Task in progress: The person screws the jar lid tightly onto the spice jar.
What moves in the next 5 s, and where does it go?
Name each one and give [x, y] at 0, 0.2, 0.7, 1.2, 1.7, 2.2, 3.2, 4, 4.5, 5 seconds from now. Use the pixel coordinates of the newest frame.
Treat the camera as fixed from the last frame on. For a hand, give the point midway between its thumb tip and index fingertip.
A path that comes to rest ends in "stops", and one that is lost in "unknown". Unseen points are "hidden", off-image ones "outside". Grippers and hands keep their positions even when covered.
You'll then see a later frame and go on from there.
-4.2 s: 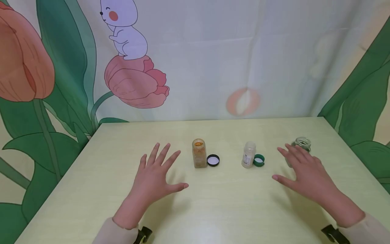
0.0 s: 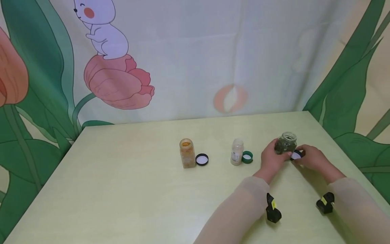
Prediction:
glass spice jar of green herbs: [286, 145] [286, 145] [285, 145] [282, 146] [278, 148] [276, 153] [267, 162] [260, 166] [254, 170] [246, 172]
black jar lid with white liner: hidden [297, 155] [297, 155] [297, 156] [297, 157] [294, 158] [288, 164] [281, 168] [274, 167] [270, 168]
left hand: [271, 142] [270, 143] [269, 143] [266, 144] [263, 147] [261, 152] [253, 160] [246, 163] [240, 166] [233, 168]

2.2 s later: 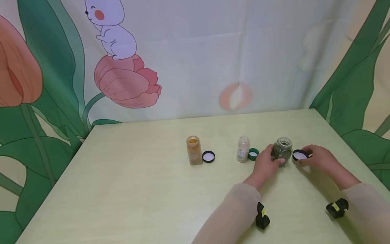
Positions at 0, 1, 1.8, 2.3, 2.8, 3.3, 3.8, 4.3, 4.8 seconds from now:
glass spice jar of green herbs: [282, 150] [273, 159] [266, 163] [260, 167] [252, 168] [244, 171] [232, 172] [220, 171] [214, 172]
black jar lid with white liner: [300, 156] [295, 162] [287, 165] [280, 163] [276, 165] [270, 166] [263, 166] [251, 165] [237, 162]
left hand: [266, 149] [259, 157] [252, 161] [246, 163] [239, 165] [232, 166] [222, 167] [212, 166] [206, 166]
right hand: [286, 153] [280, 158] [272, 162] [265, 161] [261, 162] [256, 163] [249, 163] [238, 161] [226, 160]

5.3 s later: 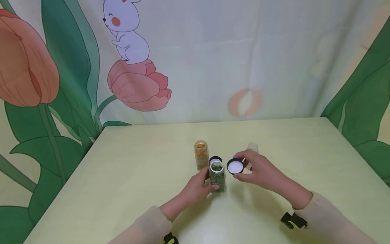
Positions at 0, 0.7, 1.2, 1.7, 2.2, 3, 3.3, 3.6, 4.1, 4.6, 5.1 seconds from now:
black jar lid with white liner: [235, 166] [232, 166] [232, 166] [230, 165] [228, 163] [221, 163] [217, 164] [215, 165] stops
right hand: [225, 163] [222, 164] [222, 163] [220, 162] [219, 160] [213, 159] [209, 159] [209, 160] [209, 162] stops

